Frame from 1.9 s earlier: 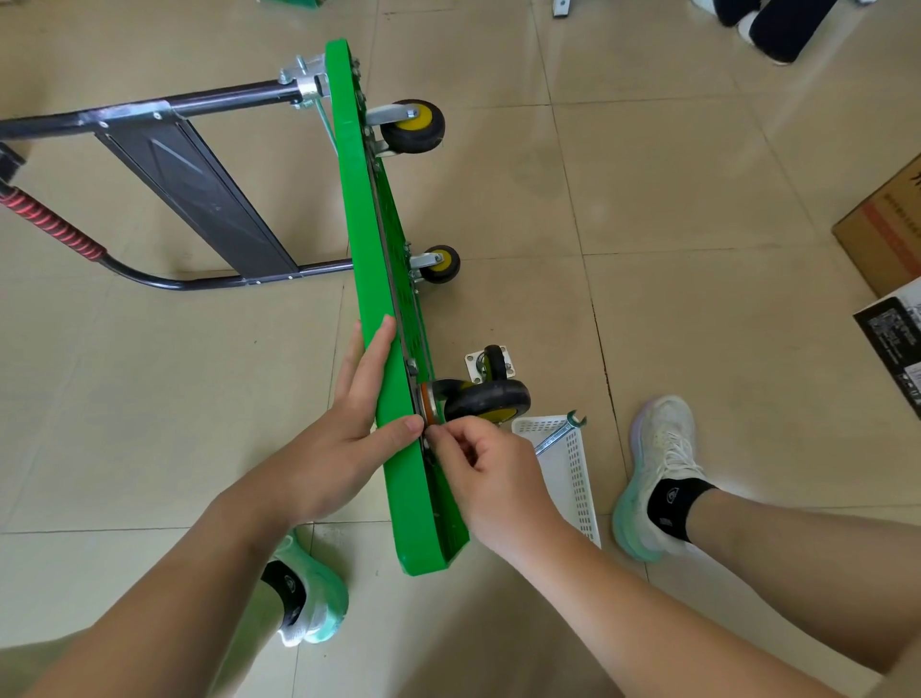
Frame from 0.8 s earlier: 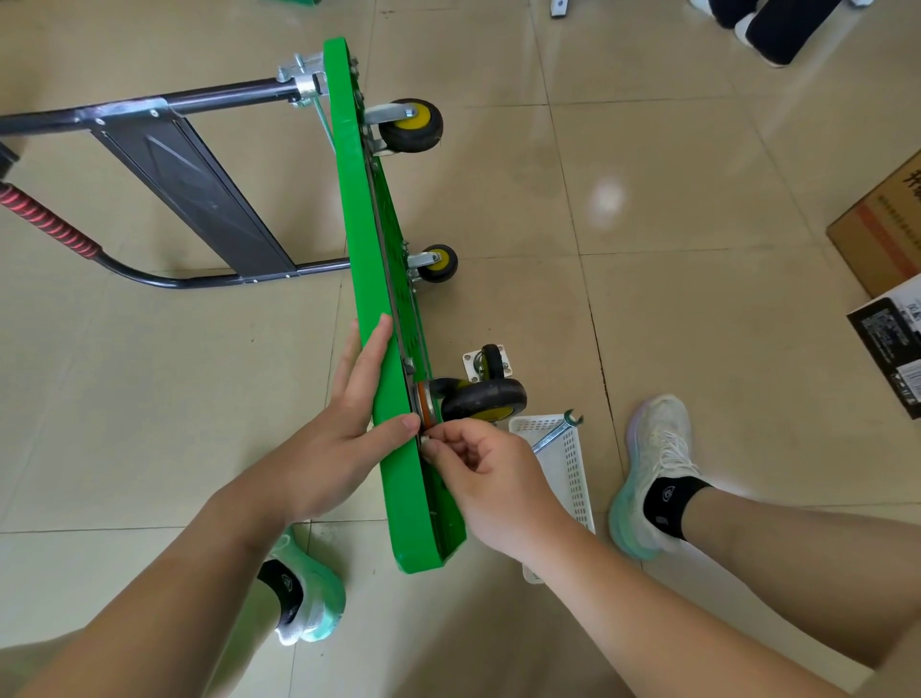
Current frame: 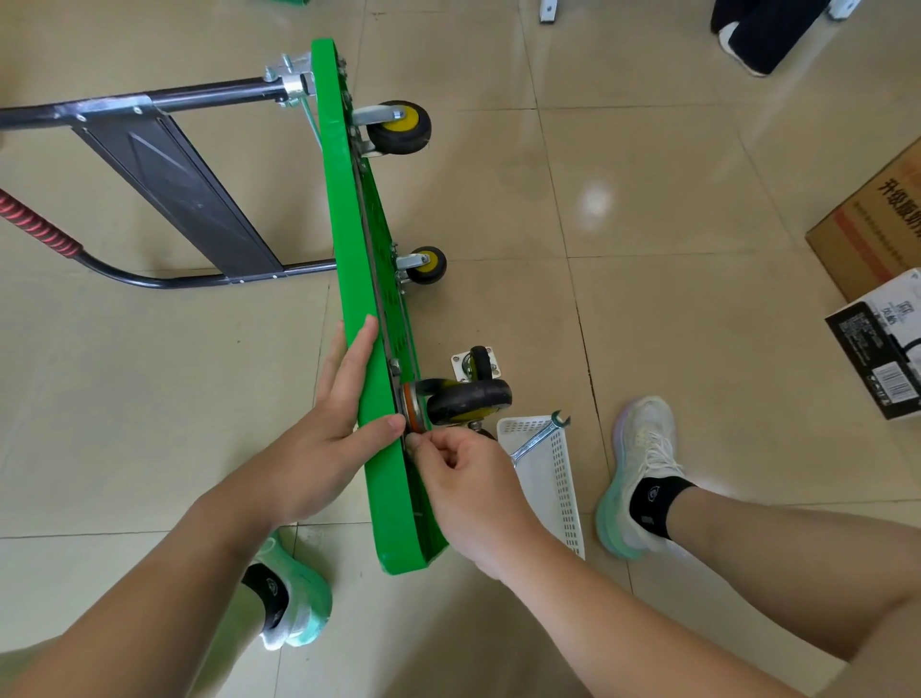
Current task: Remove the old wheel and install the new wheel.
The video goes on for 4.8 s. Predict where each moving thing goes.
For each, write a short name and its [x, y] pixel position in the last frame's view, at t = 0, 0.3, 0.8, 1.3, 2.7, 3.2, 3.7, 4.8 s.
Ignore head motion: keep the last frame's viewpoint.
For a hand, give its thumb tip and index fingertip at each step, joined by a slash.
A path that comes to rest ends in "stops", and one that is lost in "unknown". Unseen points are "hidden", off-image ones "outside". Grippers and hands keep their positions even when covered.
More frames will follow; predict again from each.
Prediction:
left hand: [406, 419]/[376, 311] [406, 418]/[378, 311] [400, 418]/[377, 311] [401, 418]/[375, 309] [402, 417]/[376, 312] [402, 418]/[377, 314] [390, 420]/[369, 324] [404, 484]/[394, 403]
right hand: [413, 433]/[400, 449] [422, 445]/[415, 442] [411, 442]/[400, 446] [422, 434]/[408, 443] [417, 442]/[408, 438] [411, 430]/[401, 452] [406, 435]/[399, 441] [564, 550]/[556, 544]

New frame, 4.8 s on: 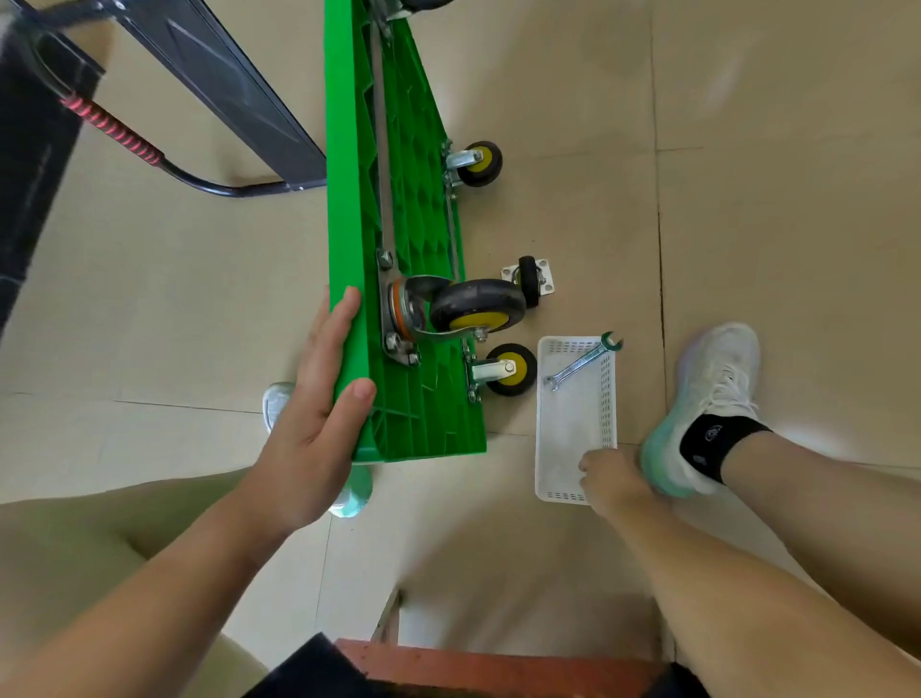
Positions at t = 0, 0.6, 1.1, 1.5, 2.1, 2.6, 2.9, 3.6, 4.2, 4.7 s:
small silver nut: hidden hidden hidden hidden [500, 329] [443, 231] [431, 205] [416, 252] [407, 278] [405, 280]
left hand: [361, 377]/[353, 290] [359, 374]/[346, 293] [359, 378]/[347, 299] [361, 377]/[354, 293] [362, 369]/[351, 279] [338, 268]/[343, 177] [375, 251]/[365, 163] [360, 224]/[355, 164] [356, 225]/[353, 154] [366, 251]/[354, 153]
right hand: [595, 474]/[590, 468] [609, 469]/[598, 469] [609, 485]/[592, 472] [574, 460]/[583, 466] [503, 337]/[503, 331] [452, 242]/[434, 220] [438, 231]/[426, 196] [410, 257]/[414, 245] [401, 284]/[406, 275] [392, 279]/[407, 284]

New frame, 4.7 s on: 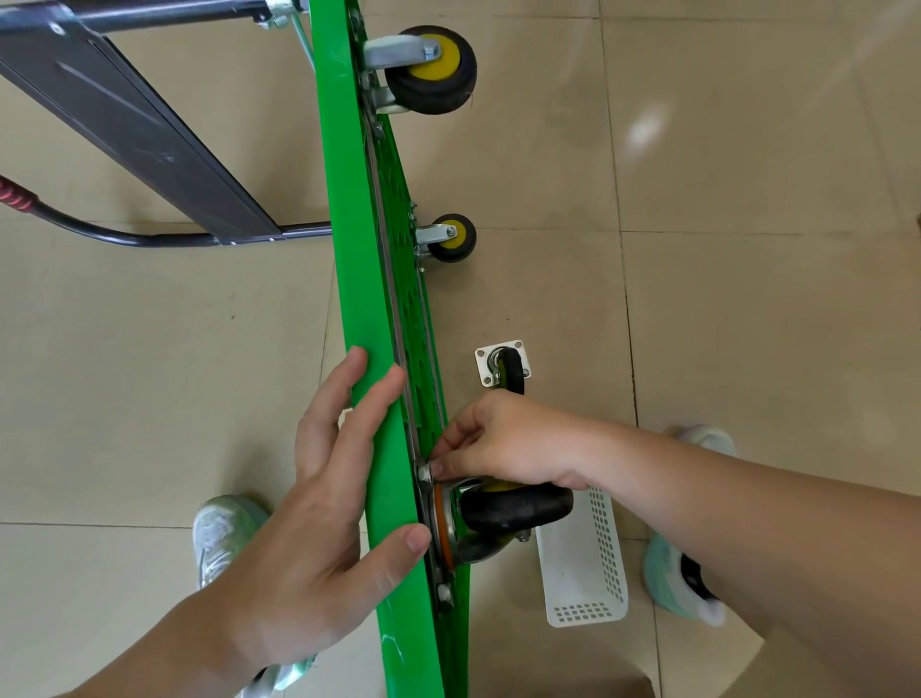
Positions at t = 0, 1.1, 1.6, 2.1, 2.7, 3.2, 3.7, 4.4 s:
right hand: [419, 473]/[430, 465] [418, 459]/[440, 480] [420, 463]/[448, 478] [423, 455]/[442, 477] [423, 460]/[444, 475] [427, 470]/[437, 464] [426, 475]/[437, 464] [420, 443]/[445, 478]

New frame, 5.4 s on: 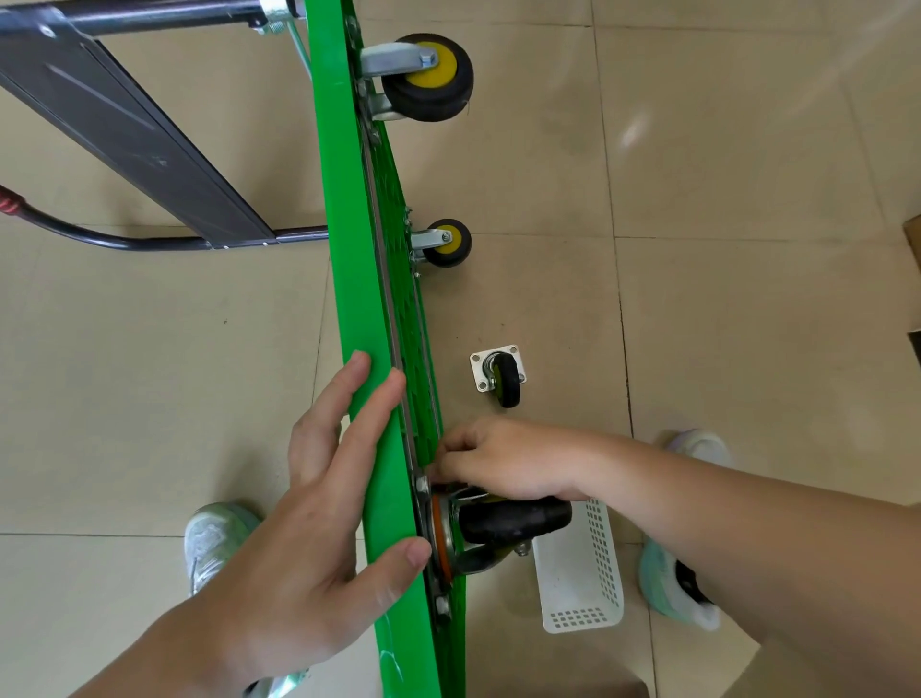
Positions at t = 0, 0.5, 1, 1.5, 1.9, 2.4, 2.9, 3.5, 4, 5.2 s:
left hand: [433, 536]/[401, 373] [432, 538]/[402, 373] [434, 545]/[395, 373] [433, 544]/[394, 374] [435, 544]/[395, 374] [436, 545]/[397, 374] [438, 550]/[395, 375] [434, 551]/[397, 379] [438, 547]/[398, 376] [442, 627]/[390, 442]
right hand: [418, 467]/[431, 485] [422, 458]/[429, 482] [417, 471]/[425, 478] [416, 464]/[422, 469] [420, 473]/[424, 477] [422, 477]/[425, 480] [420, 463]/[427, 487] [418, 468]/[435, 494] [423, 481]/[431, 475] [581, 490]/[576, 486]

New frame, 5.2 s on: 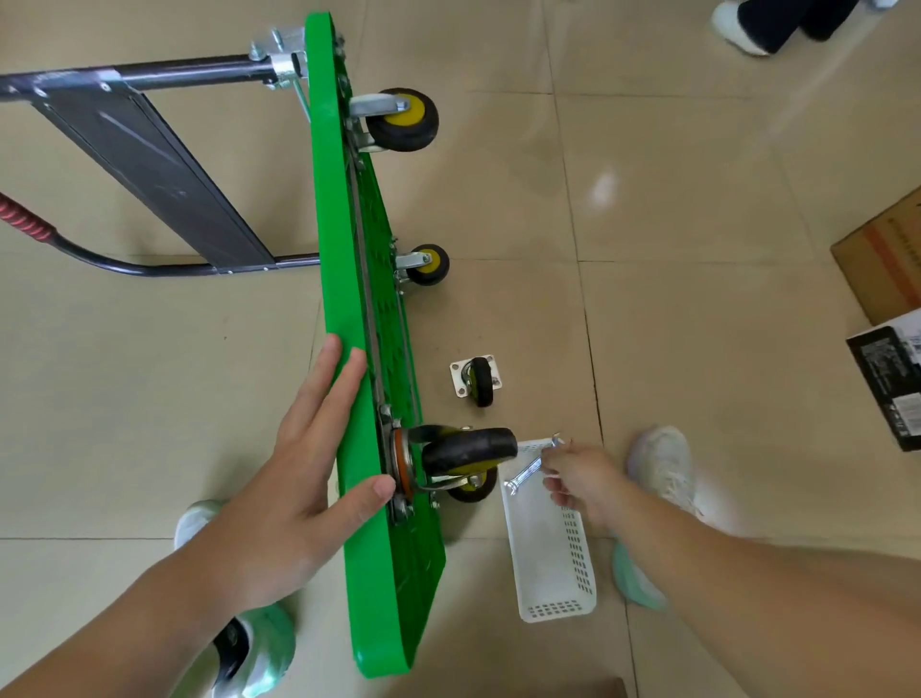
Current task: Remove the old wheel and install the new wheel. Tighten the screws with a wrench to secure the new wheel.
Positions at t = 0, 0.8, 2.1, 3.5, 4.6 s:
silver open-end wrench: [532, 466] [565, 429] [477, 285] [376, 370] [387, 327]
left hand: [393, 486]/[359, 354] [399, 470]/[360, 350] [399, 458]/[364, 341] [377, 476]/[357, 351] [382, 460]/[351, 352]
right hand: [546, 465]/[542, 464] [562, 421]/[552, 425] [504, 294]/[516, 266] [357, 347]/[331, 326] [372, 287]/[363, 283]

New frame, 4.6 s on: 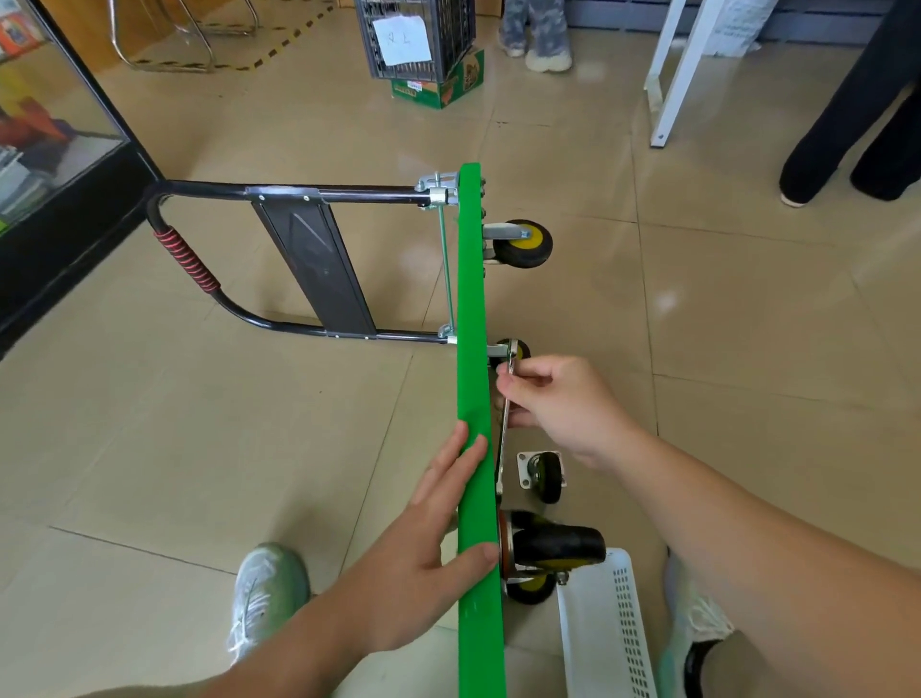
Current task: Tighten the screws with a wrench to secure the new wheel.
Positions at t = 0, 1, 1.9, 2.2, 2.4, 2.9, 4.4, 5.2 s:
silver open-end wrench: [505, 417] [517, 471] [512, 484] [513, 432] [503, 421] [534, 376] [509, 420] [533, 364]
right hand: [498, 381]/[492, 377] [504, 468]/[501, 435] [503, 485]/[497, 455] [502, 418]/[499, 398] [495, 393]/[490, 373] [532, 347]/[532, 331] [503, 399]/[500, 377] [529, 338]/[530, 324]

